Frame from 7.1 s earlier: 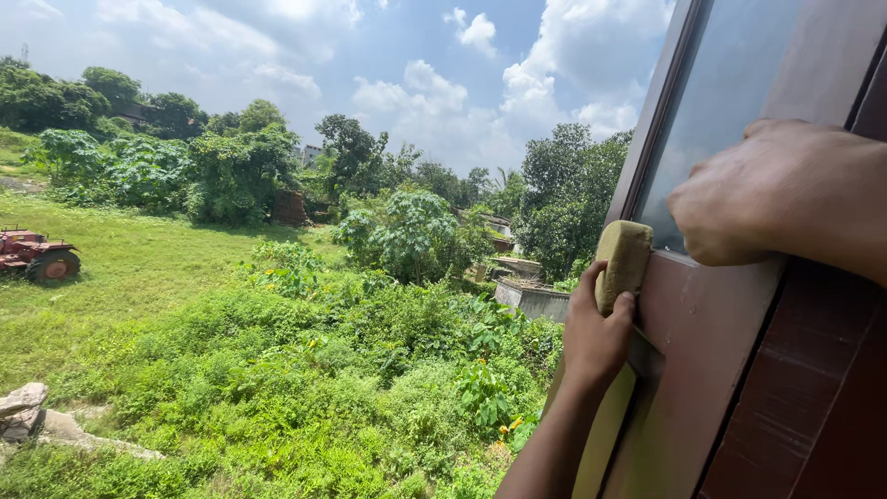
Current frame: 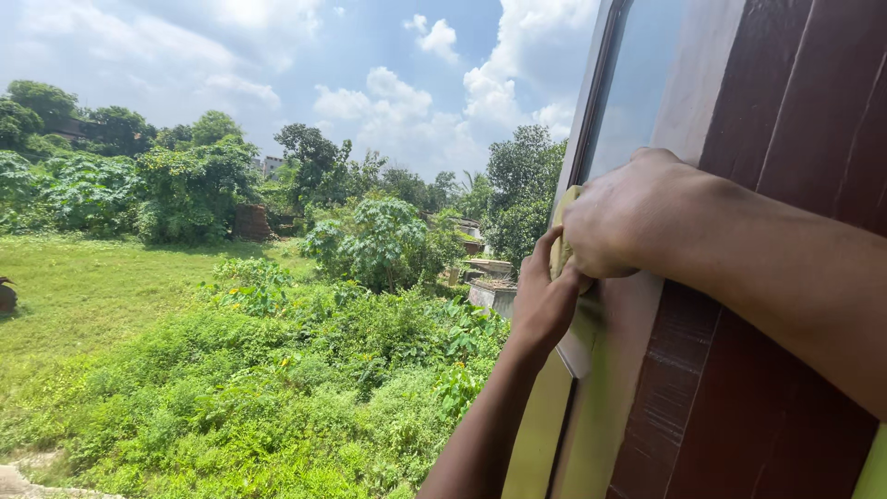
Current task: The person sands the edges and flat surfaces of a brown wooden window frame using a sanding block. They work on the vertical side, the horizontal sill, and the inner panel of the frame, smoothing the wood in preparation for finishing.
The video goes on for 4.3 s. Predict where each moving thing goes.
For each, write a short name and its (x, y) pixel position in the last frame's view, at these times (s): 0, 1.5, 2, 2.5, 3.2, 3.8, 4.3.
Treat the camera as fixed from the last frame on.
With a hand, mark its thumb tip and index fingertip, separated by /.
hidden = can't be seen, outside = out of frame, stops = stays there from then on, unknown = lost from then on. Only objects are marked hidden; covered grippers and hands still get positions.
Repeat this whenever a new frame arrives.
worn olive-yellow sanding sponge: (563, 229) outside (413, 232) outside outside outside outside
left hand: (579, 267)/(556, 231) (440, 120)/(277, 19) (410, 356)/(311, 281) outside outside outside outside
right hand: (605, 260)/(607, 256) (287, 19)/outside (359, 356)/(507, 123) outside outside outside outside

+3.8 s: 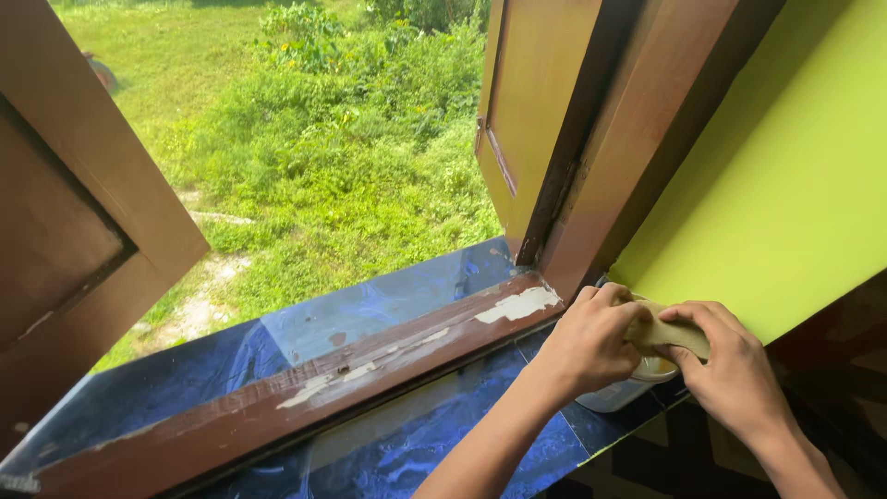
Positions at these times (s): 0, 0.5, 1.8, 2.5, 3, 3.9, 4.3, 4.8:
worn olive-yellow sanding sponge: (665, 333) (669, 323) (373, 255) (255, 119) (245, 115) (273, 72) (245, 74) (285, 63)
left hand: (629, 345)/(647, 318) (649, 334)/(652, 323) (302, 237)/(308, 206) (187, 18)/outside (167, 19)/outside (173, 11)/outside (177, 10)/outside (170, 14)/outside
right hand: (662, 344)/(671, 315) (661, 337)/(654, 313) (380, 269)/(378, 221) (266, 149)/(267, 92) (252, 145)/(257, 86) (272, 100)/(290, 42) (246, 104)/(263, 40) (278, 78)/(302, 36)

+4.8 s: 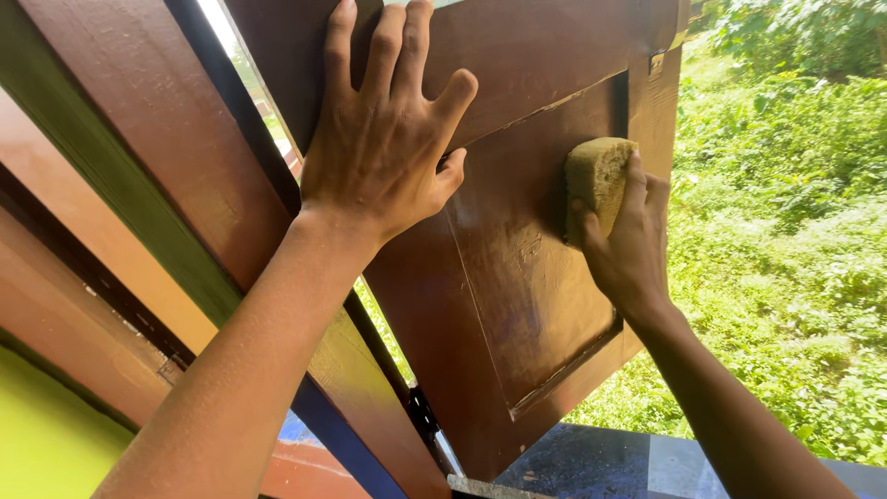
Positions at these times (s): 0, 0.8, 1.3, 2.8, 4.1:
worn olive-yellow sanding sponge: (599, 186) (554, 206) (590, 188) (538, 197) (537, 199)
left hand: (458, 146)/(446, 82) (449, 141)/(435, 78) (460, 133)/(442, 98) (442, 127)/(435, 112) (423, 126)/(413, 101)
right hand: (580, 206)/(641, 148) (555, 245)/(585, 165) (585, 223)/(626, 158) (532, 236)/(573, 158) (534, 235)/(564, 160)

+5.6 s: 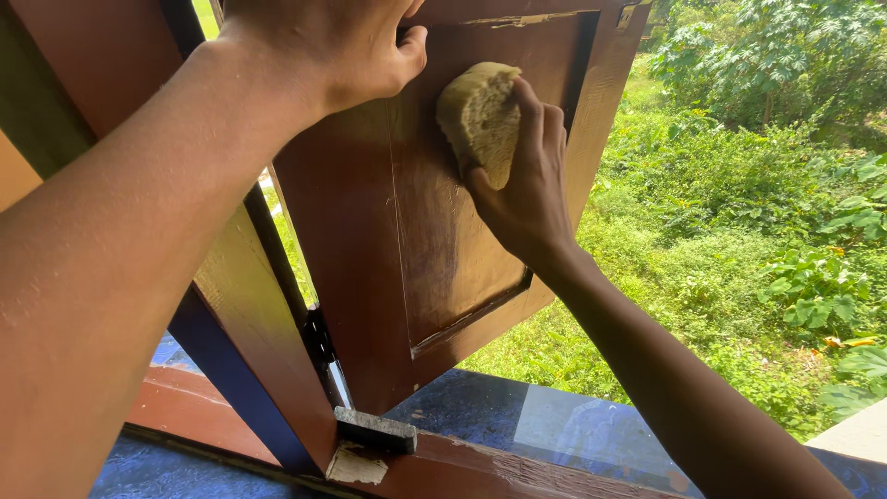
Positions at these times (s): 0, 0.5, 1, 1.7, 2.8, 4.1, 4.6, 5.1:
worn olive-yellow sanding sponge: (481, 119) (550, 113) (475, 101) (561, 112) (540, 117) (559, 115) (444, 117) (537, 130)
left hand: (409, 34)/(374, 36) (414, 55)/(377, 32) (419, 37)/(390, 21) (407, 46)/(390, 25) (410, 45)/(387, 34) (417, 38)/(393, 41) (410, 20)/(395, 42) (407, 21)/(391, 37)
right hand: (478, 169)/(520, 80) (530, 151)/(583, 78) (468, 152)/(518, 62) (537, 137)/(589, 78) (520, 157)/(572, 82) (538, 140)/(591, 77) (431, 164)/(480, 70) (517, 166)/(572, 96)

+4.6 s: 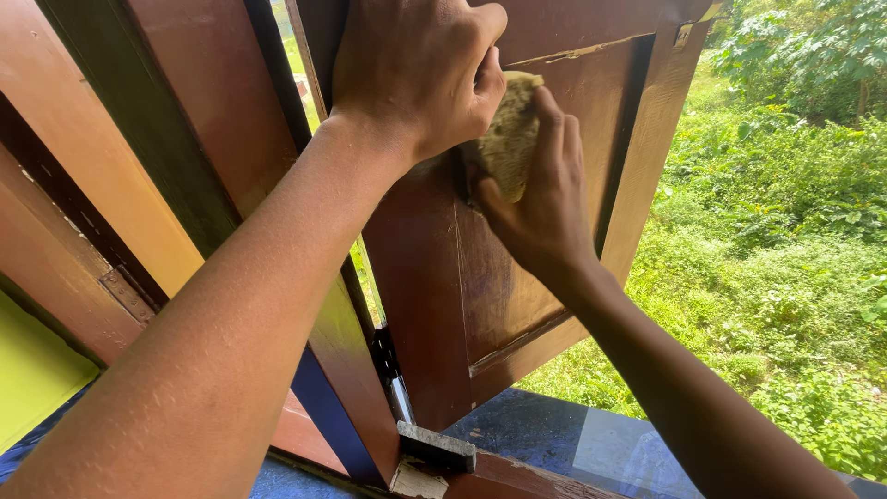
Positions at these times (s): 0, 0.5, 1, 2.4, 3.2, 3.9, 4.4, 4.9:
worn olive-yellow sanding sponge: (507, 134) (600, 142) (562, 154) (528, 215) (497, 273) (559, 275) (510, 319) (526, 324)
left hand: (478, 45)/(464, 67) (477, 46)/(461, 63) (485, 69)/(465, 54) (468, 219)/(461, 187) (462, 225)/(454, 194) (464, 227)/(466, 194) (467, 240)/(465, 201) (467, 235)/(459, 206)
right hand: (494, 179)/(545, 87) (579, 179)/(638, 107) (547, 197)/(607, 119) (524, 255)/(563, 184) (493, 308)/(529, 247) (541, 296)/(590, 256) (504, 347)/(538, 293) (520, 350)/(549, 294)

